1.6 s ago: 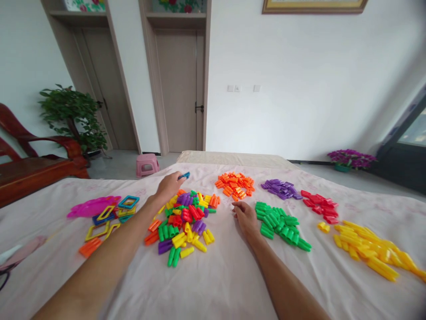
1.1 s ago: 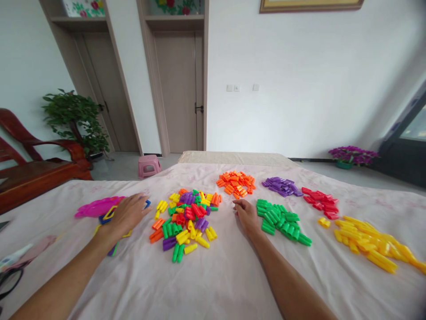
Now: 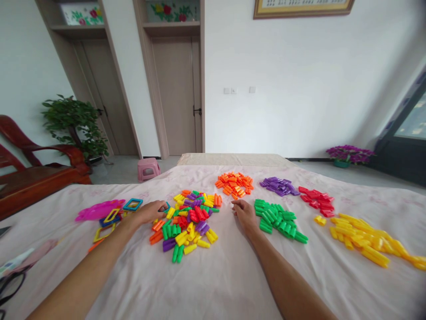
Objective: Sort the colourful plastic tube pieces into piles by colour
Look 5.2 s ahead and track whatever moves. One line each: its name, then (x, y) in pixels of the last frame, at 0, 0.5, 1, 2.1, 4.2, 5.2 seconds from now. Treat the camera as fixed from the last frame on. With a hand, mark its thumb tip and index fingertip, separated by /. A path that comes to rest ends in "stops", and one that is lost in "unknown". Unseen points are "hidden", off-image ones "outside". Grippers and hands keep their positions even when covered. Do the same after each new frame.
blue magnetic frame tile: (166, 207) (144, 209) (119, 211) stops
left hand: (164, 215)/(167, 212) (135, 206)/(134, 202) (177, 211)/(178, 203) (168, 211)/(172, 208) unknown
right hand: (236, 206)/(231, 203) (235, 206)/(231, 203) (235, 206)/(231, 202) (233, 210)/(228, 207) (341, 212)/(343, 213) (213, 205)/(207, 197)

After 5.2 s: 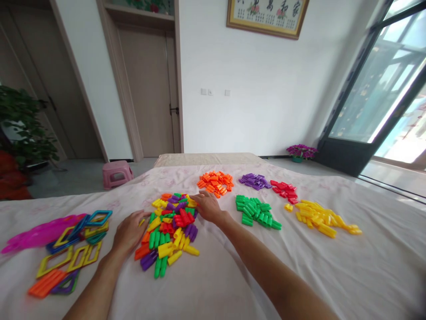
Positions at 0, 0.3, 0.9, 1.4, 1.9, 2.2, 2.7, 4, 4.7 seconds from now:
yellow tube piece: (191, 201) (191, 199) (291, 200) hidden hidden hidden hidden hidden hidden
orange tube piece: (203, 201) (203, 201) (203, 201) (203, 201) (203, 200) (210, 195) (226, 185) (225, 182) hidden
right hand: (196, 206)/(190, 198) (198, 204)/(192, 197) (290, 201)/(291, 195) (248, 203)/(241, 199) (202, 207)/(200, 199) (208, 195)/(209, 195) (219, 187)/(224, 180) (223, 181)/(226, 177) (220, 197)/(214, 195)

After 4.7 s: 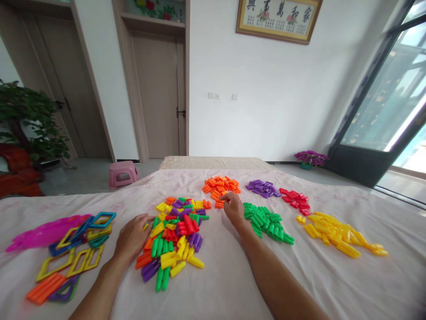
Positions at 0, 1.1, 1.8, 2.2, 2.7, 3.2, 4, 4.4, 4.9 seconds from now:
purple tube piece: (201, 212) (201, 212) (201, 212) (206, 211) (226, 194) (268, 186) hidden hidden hidden
green tube piece: (204, 218) (204, 218) (204, 218) (204, 218) (204, 218) (204, 218) (204, 218) (233, 200) hidden
right hand: (226, 204)/(220, 201) (211, 207)/(210, 199) (206, 211)/(203, 207) (204, 218)/(202, 213) (228, 194)/(227, 198) (263, 182)/(267, 180) (210, 220)/(209, 219) (236, 202)/(236, 202) (256, 199)/(253, 196)

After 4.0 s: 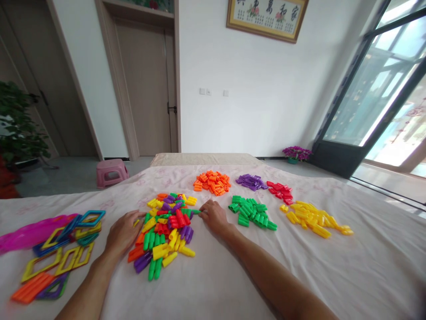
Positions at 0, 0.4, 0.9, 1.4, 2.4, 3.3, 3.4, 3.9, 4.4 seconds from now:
green tube piece: (196, 212) (223, 193) hidden hidden hidden hidden hidden hidden hidden
purple tube piece: hidden (191, 215) (191, 215) (192, 215) (244, 184) (245, 189) stops
green triple tube piece: (186, 213) (186, 213) (186, 213) (186, 213) (186, 213) (186, 213) (188, 212) (203, 201) (255, 200)
right hand: (201, 213)/(201, 212) (226, 195)/(226, 195) (244, 191)/(242, 189) (195, 214)/(195, 212) (242, 183)/(241, 184) (197, 213)/(192, 210) (193, 214)/(191, 213) (207, 202)/(206, 200) (255, 197)/(252, 194)

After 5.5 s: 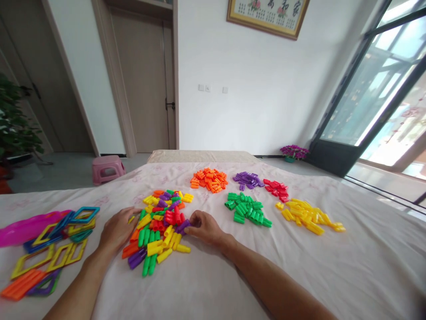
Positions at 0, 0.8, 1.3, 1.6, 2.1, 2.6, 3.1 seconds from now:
purple double tube piece: (184, 227) (249, 179) hidden hidden hidden hidden hidden
red tube piece: hidden hidden hidden hidden (201, 205) (201, 202) (182, 209)
bunch of mixed-colour tube pieces: (157, 227) (157, 227) (164, 225) (168, 225) (179, 220) (179, 218) (174, 222)
right hand: (186, 231)/(190, 227) (245, 179)/(248, 176) (207, 217)/(202, 209) (204, 220)/(200, 213) (210, 213)/(206, 204) (204, 207)/(202, 200) (193, 216)/(187, 207)

